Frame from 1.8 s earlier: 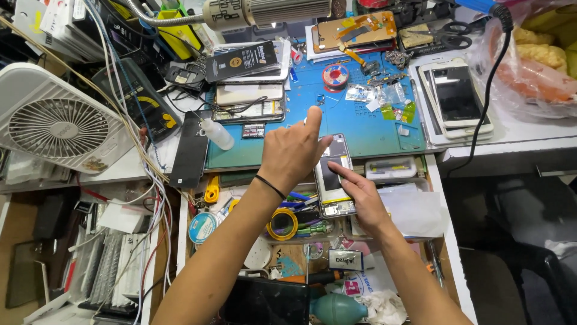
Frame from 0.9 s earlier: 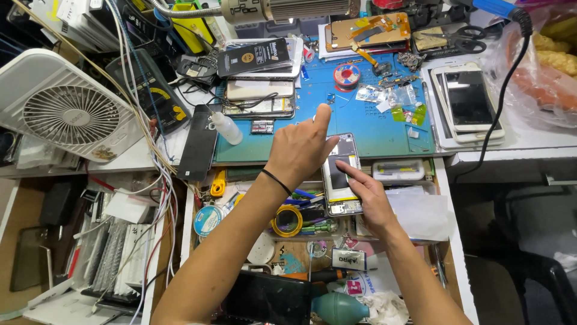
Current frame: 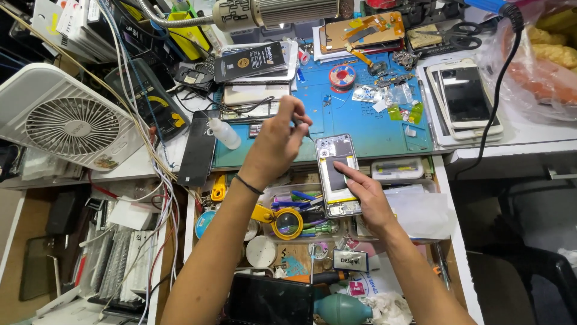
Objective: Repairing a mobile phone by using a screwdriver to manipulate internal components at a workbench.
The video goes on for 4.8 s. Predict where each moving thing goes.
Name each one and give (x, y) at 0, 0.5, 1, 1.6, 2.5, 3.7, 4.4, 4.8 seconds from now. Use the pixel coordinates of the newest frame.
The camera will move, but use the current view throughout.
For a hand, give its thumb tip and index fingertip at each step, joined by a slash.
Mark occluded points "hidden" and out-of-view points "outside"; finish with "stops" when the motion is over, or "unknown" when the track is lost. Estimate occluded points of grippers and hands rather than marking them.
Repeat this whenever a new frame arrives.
small dark precision screwdriver: (300, 127) (254, 154) (257, 153) (261, 152) (344, 139) (344, 137) (347, 126) (348, 120)
opened smartphone with exposed battery: (339, 176) (339, 176) (339, 176) (341, 173) (341, 180) (342, 180) (342, 188) (341, 182)
left hand: (305, 126)/(303, 115) (258, 147)/(242, 154) (258, 158)/(282, 145) (256, 156)/(257, 158) (349, 139)/(352, 123) (351, 135)/(348, 127) (375, 145)/(375, 132) (375, 130)/(354, 127)

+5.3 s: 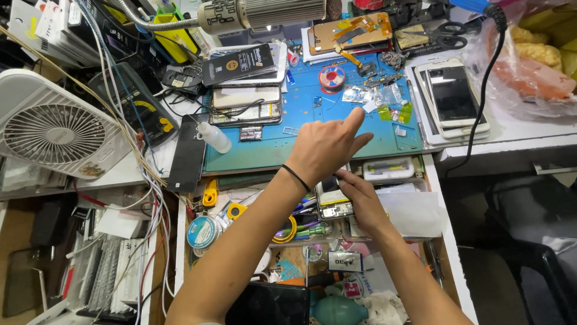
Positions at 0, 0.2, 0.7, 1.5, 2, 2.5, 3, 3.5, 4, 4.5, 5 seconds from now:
small dark precision screwdriver: hidden hidden hidden (250, 138) (244, 161) (247, 148) (250, 132) (310, 139) (322, 144) (313, 143) (317, 142)
left hand: (369, 132)/(350, 125) (368, 131)/(350, 123) (366, 134)/(351, 122) (256, 129)/(244, 127) (253, 159)/(244, 151) (241, 166)/(266, 147) (259, 140)/(257, 106) (320, 143)/(317, 122) (328, 148)/(336, 128) (321, 147)/(320, 134) (325, 145)/(324, 131)

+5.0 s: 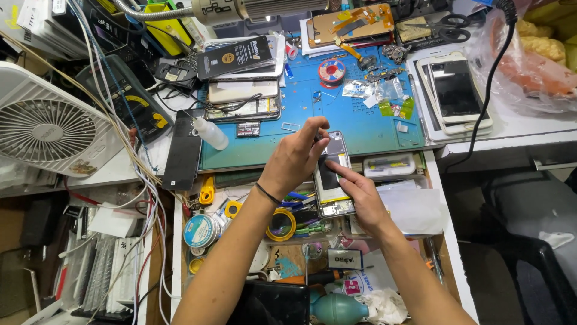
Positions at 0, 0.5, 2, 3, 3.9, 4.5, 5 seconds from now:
small dark precision screwdriver: (319, 139) hidden hidden (234, 151) (247, 138) (256, 129) (294, 133)
left hand: (327, 142)/(327, 128) (345, 138)/(333, 127) (342, 138)/(330, 121) (237, 143)/(224, 148) (241, 173)/(265, 148) (261, 137)/(259, 106) (304, 135)/(304, 114)

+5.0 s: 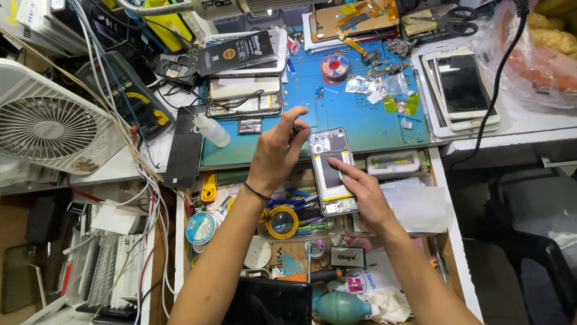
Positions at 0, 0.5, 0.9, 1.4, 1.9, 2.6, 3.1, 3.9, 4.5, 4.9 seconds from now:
small dark precision screwdriver: (296, 130) (299, 119) (302, 110) (299, 109) (296, 109) (269, 126) (249, 139) (253, 129) (255, 122) (299, 121)
left hand: (306, 132)/(307, 111) (320, 134)/(332, 120) (336, 126)/(312, 119) (333, 127)/(313, 118) (324, 124)/(305, 111) (311, 131)/(321, 114) (259, 136)/(248, 136) (246, 162)/(271, 142) (266, 129)/(262, 106) (309, 119)/(308, 105)

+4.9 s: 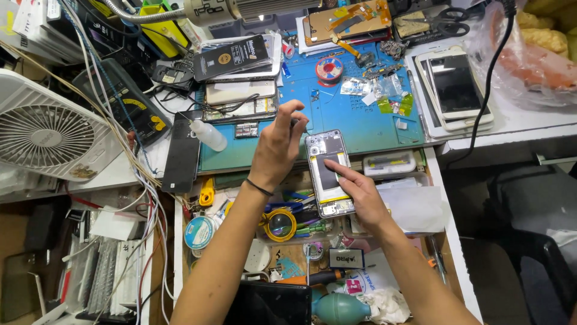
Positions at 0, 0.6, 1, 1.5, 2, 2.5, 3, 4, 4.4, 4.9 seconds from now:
small dark precision screwdriver: (293, 125) (290, 126) (304, 124) (311, 121) hidden hidden hidden (300, 122) stops
left hand: (303, 123)/(301, 109) (299, 125)/(296, 110) (312, 122)/(306, 108) (319, 129)/(318, 118) (327, 119)/(304, 111) (326, 118)/(308, 110) (308, 124)/(312, 111) (304, 125)/(304, 116) stops

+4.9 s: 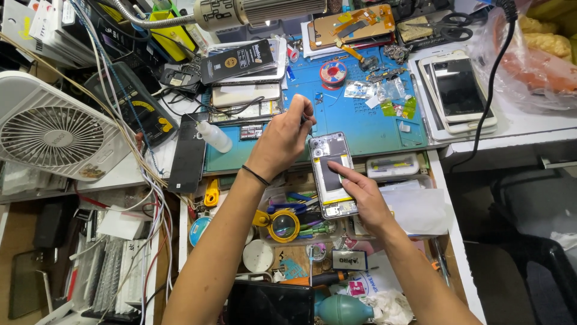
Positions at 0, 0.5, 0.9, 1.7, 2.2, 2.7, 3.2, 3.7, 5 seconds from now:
small dark precision screwdriver: (306, 122) (305, 121) (306, 122) (313, 139) (292, 130) (266, 119) (310, 120) (311, 122) hidden
left hand: (308, 124)/(310, 118) (308, 124)/(311, 117) (308, 123)/(311, 117) (307, 137)/(307, 138) (308, 134)/(311, 137) (274, 121)/(274, 119) (311, 114)/(309, 112) (310, 115)/(310, 115) (344, 111)/(324, 107)

